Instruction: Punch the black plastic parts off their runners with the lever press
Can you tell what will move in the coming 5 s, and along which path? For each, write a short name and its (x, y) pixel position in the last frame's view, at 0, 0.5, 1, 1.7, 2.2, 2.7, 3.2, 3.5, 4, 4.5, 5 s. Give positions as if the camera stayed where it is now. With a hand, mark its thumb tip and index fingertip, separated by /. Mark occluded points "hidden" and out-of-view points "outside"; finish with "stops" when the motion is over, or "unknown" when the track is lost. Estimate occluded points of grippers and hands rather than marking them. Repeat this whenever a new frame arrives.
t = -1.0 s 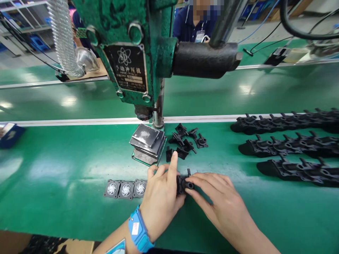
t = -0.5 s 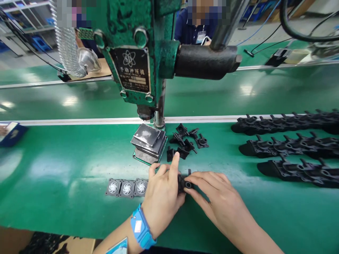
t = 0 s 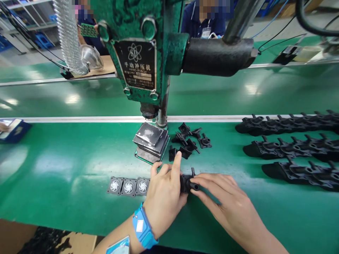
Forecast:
black pump cover with spout: (205, 142) (205, 142) (205, 142) (205, 142) (208, 144) (193, 184) (171, 186) stops
black pump cover with spout: (192, 146) (192, 146) (192, 146) (192, 146) (192, 146) (192, 146) (192, 146) (192, 146) (194, 145) (207, 163) (150, 189)
left hand: (180, 186)/(183, 151) (178, 186)/(182, 151) (180, 187)/(185, 157) (183, 189)/(187, 161) (184, 199)/(186, 168) (166, 190)/(174, 157) (165, 189)/(170, 154) (168, 190)/(174, 167) (163, 196)/(167, 171) (148, 192)/(155, 170) (149, 192)/(151, 159)
right hand: (199, 184)/(193, 181) (195, 184)/(189, 182) (204, 186)/(200, 182) (196, 185)/(190, 183) (210, 145)/(207, 138) (198, 186)/(197, 180) (176, 186)/(173, 187) (174, 186)/(174, 188) (200, 146)/(194, 141) (212, 163)/(211, 156) (159, 189)/(151, 190)

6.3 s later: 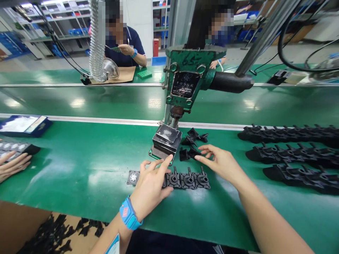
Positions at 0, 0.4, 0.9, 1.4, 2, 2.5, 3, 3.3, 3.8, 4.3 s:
black pump cover with spout: (193, 152) (204, 163) (208, 167) (158, 178) (160, 179) stops
black pump cover with spout: (183, 155) (183, 155) (183, 155) (183, 155) (183, 155) (183, 155) (170, 178) (145, 178) stops
left hand: (168, 185)/(173, 154) (151, 188)/(154, 157) (155, 189)/(158, 162) (154, 185)/(155, 154) (159, 185)/(161, 172) (153, 190)/(152, 161) (144, 187)/(142, 155) (144, 186)/(140, 153) stops
right hand: (199, 152)/(201, 150) (209, 170)/(209, 168) (208, 169)/(212, 161) (157, 175)/(157, 176) (164, 176)/(164, 173) (185, 158)/(187, 154) (173, 179)/(173, 173) (145, 175)/(143, 176) (142, 175)/(141, 176) (142, 174)/(143, 178)

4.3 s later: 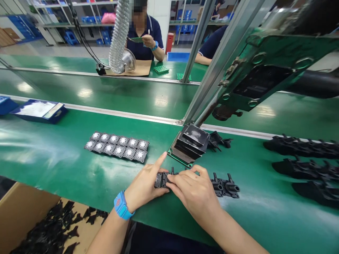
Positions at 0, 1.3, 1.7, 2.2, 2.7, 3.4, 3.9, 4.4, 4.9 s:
black pump cover with spout: (213, 145) (212, 179) (148, 179) (147, 178) (155, 183) (228, 133) (238, 124) (194, 156) (156, 183)
black housing with white impeller: (158, 181) (155, 179) (145, 181) (143, 182) (155, 191) (240, 144) (245, 133) (198, 166) (158, 193)
left hand: (166, 188)/(165, 152) (158, 187)/(159, 157) (157, 186)/(153, 151) (157, 187)/(158, 162) (155, 188)/(156, 172) (213, 142)/(192, 112) (217, 138)/(203, 102) unknown
right hand: (171, 176)/(171, 180) (224, 178)/(222, 166) (156, 180)/(152, 178) (156, 178)/(154, 180) (226, 203)/(221, 197) (203, 155)/(211, 125) unknown

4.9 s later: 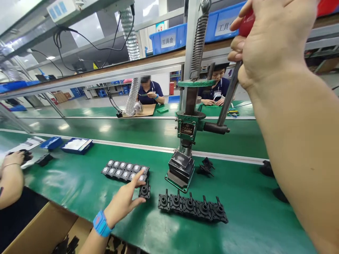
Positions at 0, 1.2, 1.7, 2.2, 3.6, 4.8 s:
black pump cover with spout: (190, 205) (190, 205) (190, 205) (190, 205) (190, 205) (179, 170)
black pump cover with spout: (176, 202) (176, 202) (176, 202) (176, 202) (183, 150) (163, 198)
black pump cover with spout: (164, 200) (183, 151) (183, 150) (154, 196) (153, 199) (153, 199)
black pump cover with spout: (145, 190) (147, 206) stops
black housing with white impeller: (145, 195) (147, 211) stops
black housing with white impeller: (164, 207) (183, 156) (183, 155) (154, 202) (153, 206) (153, 206)
black housing with white impeller: (176, 209) (176, 209) (176, 209) (176, 209) (176, 209) (179, 176)
press lever with red knob: (229, 95) (234, 90) (232, 93) (230, 96) hidden (231, 97)
left hand: (143, 195)/(142, 167) (186, 161)/(179, 127) (186, 159)/(182, 129) (152, 204)/(158, 169) (185, 159)/(180, 128) (178, 181)/(171, 141)
right hand: outside/(254, 2) outside unknown

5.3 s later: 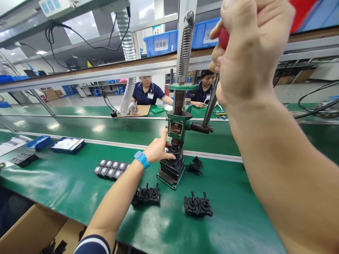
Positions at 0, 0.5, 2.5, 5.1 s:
black pump cover with spout: (205, 205) (205, 205) (205, 205) (177, 148)
black pump cover with spout: (191, 204) (191, 204) (172, 149) (177, 196)
black pump cover with spout: (173, 150) (171, 151) (166, 196) (166, 196)
black housing with white impeller: (173, 154) (171, 155) (166, 204) (166, 204)
black housing with white impeller: (191, 210) (191, 210) (171, 154) (182, 209)
black housing with white impeller: (205, 211) (205, 211) (205, 211) (176, 153)
press lever with red knob: (213, 99) (208, 112) hidden (204, 111)
right hand: (230, 2)/(234, 18) (226, 7)/(224, 51) (206, 42)/(214, 79) (211, 16)/(221, 41)

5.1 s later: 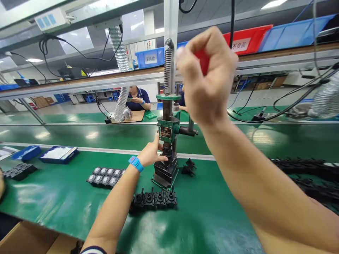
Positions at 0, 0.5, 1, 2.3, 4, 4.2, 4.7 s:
black pump cover with spout: (167, 150) (171, 157) (177, 168) (191, 192) hidden hidden hidden
black pump cover with spout: (171, 197) (171, 197) (171, 197) (180, 198) hidden hidden hidden
black pump cover with spout: (160, 198) (160, 198) (160, 198) (170, 198) hidden hidden hidden
black pump cover with spout: (149, 198) (149, 198) (149, 198) (159, 199) hidden hidden hidden
black pump cover with spout: (139, 199) (139, 199) (139, 199) (149, 200) hidden hidden hidden
black housing with white impeller: (139, 205) (139, 205) (139, 205) (150, 206) hidden hidden hidden
black housing with white impeller: (160, 204) (160, 204) (160, 204) (169, 205) hidden hidden hidden
black housing with white impeller: (171, 203) (171, 203) (171, 203) (181, 204) hidden hidden hidden
black housing with white impeller: (167, 155) (171, 163) (177, 174) (191, 198) hidden hidden hidden
press lever with red knob: (191, 116) (176, 134) (193, 96) (201, 86) hidden hidden hidden
row of black housings with white impellers: (108, 181) (108, 181) (108, 181) (108, 181) (108, 181) (72, 187) (83, 182)
right hand: (181, 51)/(190, 67) (152, 118)/(168, 130) (198, 60)/(210, 37) (192, 202)/(186, 189) (148, 212)/(145, 190) (128, 196)/(126, 180) (133, 201)/(126, 189)

